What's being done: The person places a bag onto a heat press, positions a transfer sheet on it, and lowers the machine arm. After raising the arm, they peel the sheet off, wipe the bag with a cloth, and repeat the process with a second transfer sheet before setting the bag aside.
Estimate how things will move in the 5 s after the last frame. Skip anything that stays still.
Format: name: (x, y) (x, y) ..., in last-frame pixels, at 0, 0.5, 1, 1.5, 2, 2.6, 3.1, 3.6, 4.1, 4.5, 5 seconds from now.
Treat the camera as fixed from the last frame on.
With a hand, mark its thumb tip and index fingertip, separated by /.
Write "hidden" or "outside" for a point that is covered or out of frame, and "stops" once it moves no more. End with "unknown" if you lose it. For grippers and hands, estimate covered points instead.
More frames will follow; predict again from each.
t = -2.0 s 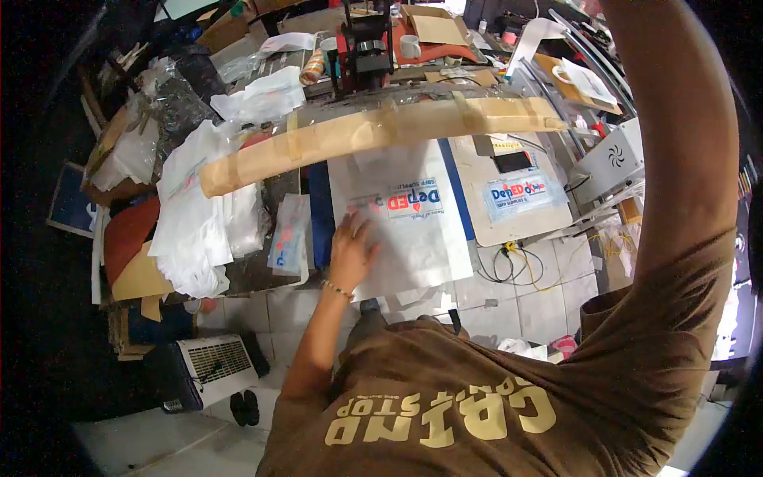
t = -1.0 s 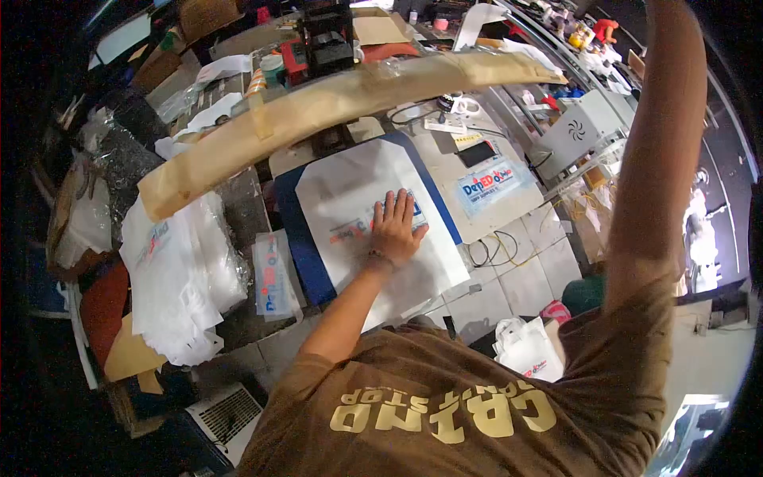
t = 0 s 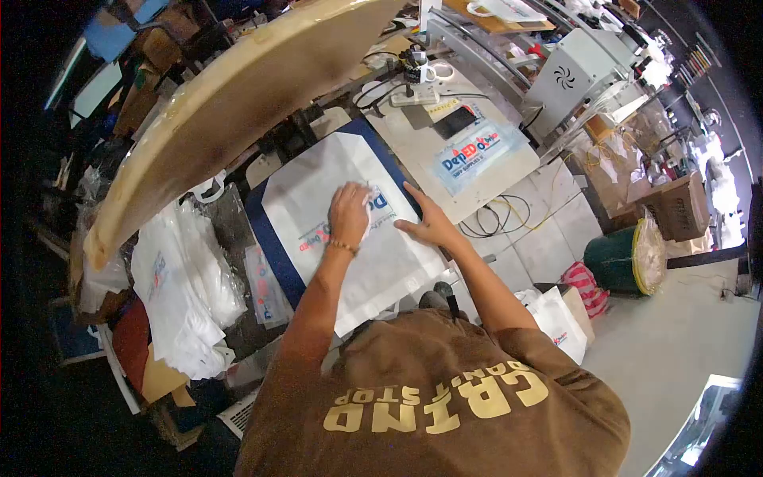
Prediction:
heat press arm with upper platen: (244, 107) (244, 107) (244, 107) (244, 107) (244, 107) (263, 146) (340, 210) (337, 207) (342, 201) stops
small white cloth: (358, 194) (381, 221) (358, 221) (465, 203) (502, 244) (512, 281) (402, 338) (406, 306) (380, 314) (373, 315) hidden
left hand: (366, 201)/(372, 193) (379, 223)/(381, 216) (363, 213)/(366, 211) (464, 187)/(458, 172) unknown
right hand: (398, 224)/(408, 180) (399, 225)/(400, 185) (397, 225)/(402, 186) (453, 198)/(459, 178) (489, 236)/(499, 239) (493, 283)/(491, 272) (375, 333)/(390, 330) (380, 304)/(388, 296) (354, 323)/(375, 307) (355, 332)/(374, 306) (386, 358)/(376, 323)

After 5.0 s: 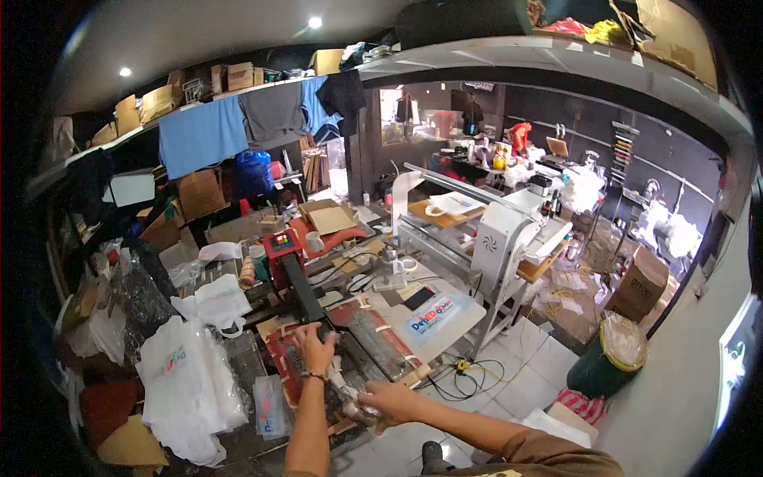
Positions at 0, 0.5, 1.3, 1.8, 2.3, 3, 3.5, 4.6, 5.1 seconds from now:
heat press arm with upper platen: (337, 352) (338, 350) (357, 366) (325, 313) (317, 290) (305, 254) stops
small white cloth: hidden hidden hidden hidden hidden (410, 413) hidden hidden (318, 357)
left hand: (338, 337)/(323, 326) (331, 333)/(310, 335) (303, 298)/(303, 303) (396, 444)/(391, 433) unknown
right hand: (374, 428)/(366, 400) (375, 417)/(367, 400) (359, 373)/(348, 341) (273, 141)/(279, 108) unknown

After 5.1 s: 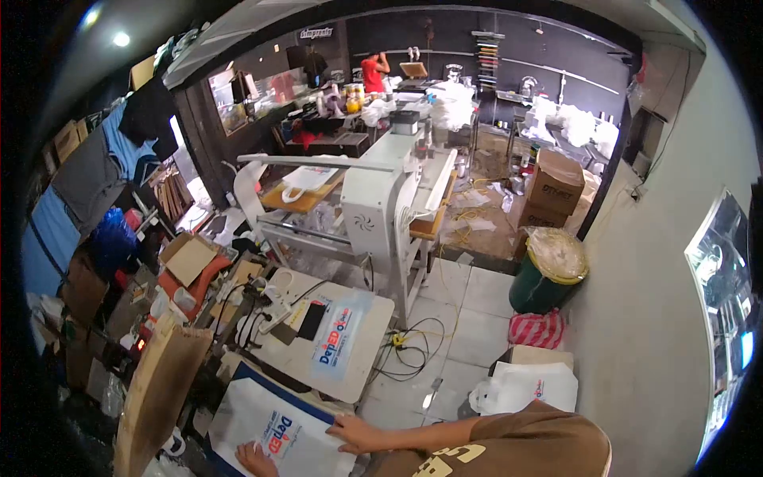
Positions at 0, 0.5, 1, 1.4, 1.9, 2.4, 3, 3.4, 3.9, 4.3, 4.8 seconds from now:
small white cloth: (254, 450) (280, 436) (275, 426) (278, 411) (283, 415) (285, 445) (281, 448) (297, 430) (276, 415) (277, 425) (342, 413)
left hand: (273, 444)/(264, 441) (279, 436)/(276, 433) (280, 420)/(279, 417) (277, 405)/(274, 405) (280, 415)/(276, 415) (284, 445)/(281, 444) (286, 446)/(283, 444) (301, 429)/(296, 427) (282, 412)/(280, 414) (284, 424)/(280, 422) (283, 408)/(280, 403)
right hand: (339, 445)/(328, 427) (330, 437)/(319, 419) (332, 433)/(320, 419) (333, 433)/(320, 421) (333, 432)/(320, 421) (334, 432)/(320, 421) (333, 440)/(319, 420) (335, 441)/(322, 421) (336, 440)/(321, 420) (338, 441)/(323, 420) (339, 407)/(339, 405)

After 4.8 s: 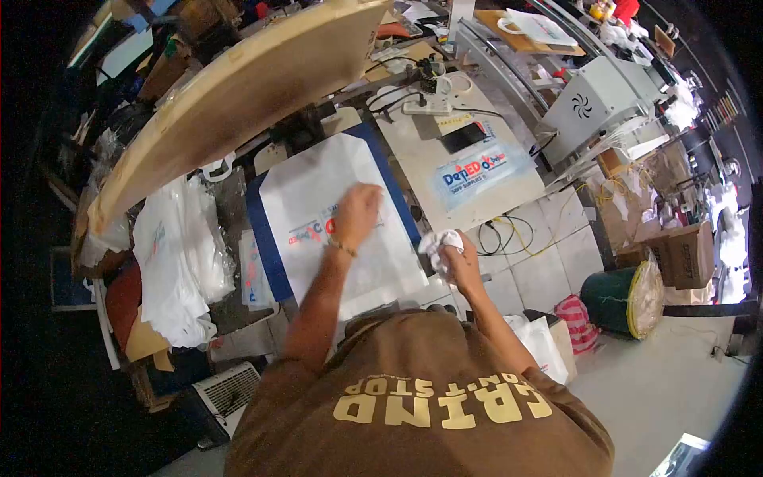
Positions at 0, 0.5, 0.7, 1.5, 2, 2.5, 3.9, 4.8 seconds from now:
small white cloth: (439, 247) (430, 264) (428, 263) (427, 263) (426, 263) (426, 263) (410, 268) (410, 267)
left hand: (383, 197)/(383, 189) (364, 187)/(368, 183) (365, 188)/(369, 183) (364, 201)/(364, 203) (362, 210)/(362, 210) (362, 208)/(361, 207) (347, 226)/(349, 223) (338, 241)/(339, 241)
right hand: (442, 240)/(442, 237) (416, 259)/(422, 267) (414, 259)/(421, 266) (414, 259)/(421, 263) (413, 258)/(422, 264) (413, 257)/(422, 263) (403, 265)/(402, 235) (403, 264)/(402, 235)

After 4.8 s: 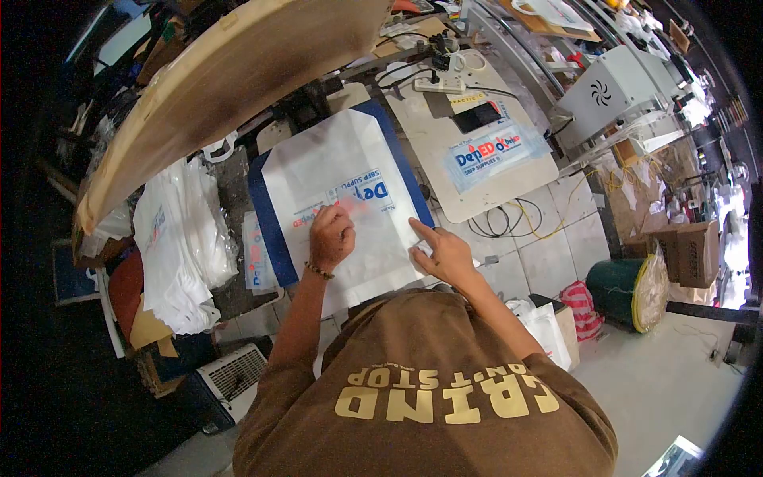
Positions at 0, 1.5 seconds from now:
clear logo transfer sheet: (329, 212) (306, 221)
left hand: (346, 224)/(347, 224) (335, 246)/(334, 247)

